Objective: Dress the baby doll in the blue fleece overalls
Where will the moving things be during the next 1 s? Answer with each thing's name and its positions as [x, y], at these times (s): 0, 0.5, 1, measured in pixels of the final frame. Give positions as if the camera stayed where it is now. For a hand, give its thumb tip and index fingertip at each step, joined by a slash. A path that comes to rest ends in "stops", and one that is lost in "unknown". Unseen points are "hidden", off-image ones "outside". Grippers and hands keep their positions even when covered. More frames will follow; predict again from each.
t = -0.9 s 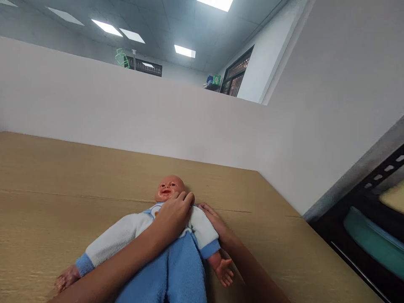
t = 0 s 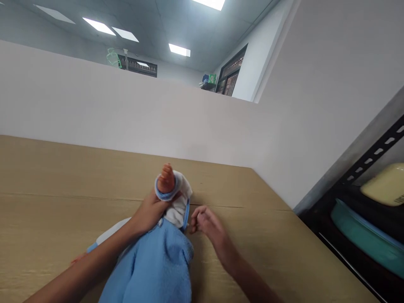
baby doll in white top: [169, 215] [149, 207] [145, 202]
blue fleece overalls: [155, 265] [130, 263] [118, 262]
left hand: [181, 194]/[180, 184] [142, 177]/[147, 176] [142, 174]/[147, 173]
right hand: [201, 214]/[196, 219] [169, 238]/[174, 239] [158, 222]/[155, 228]

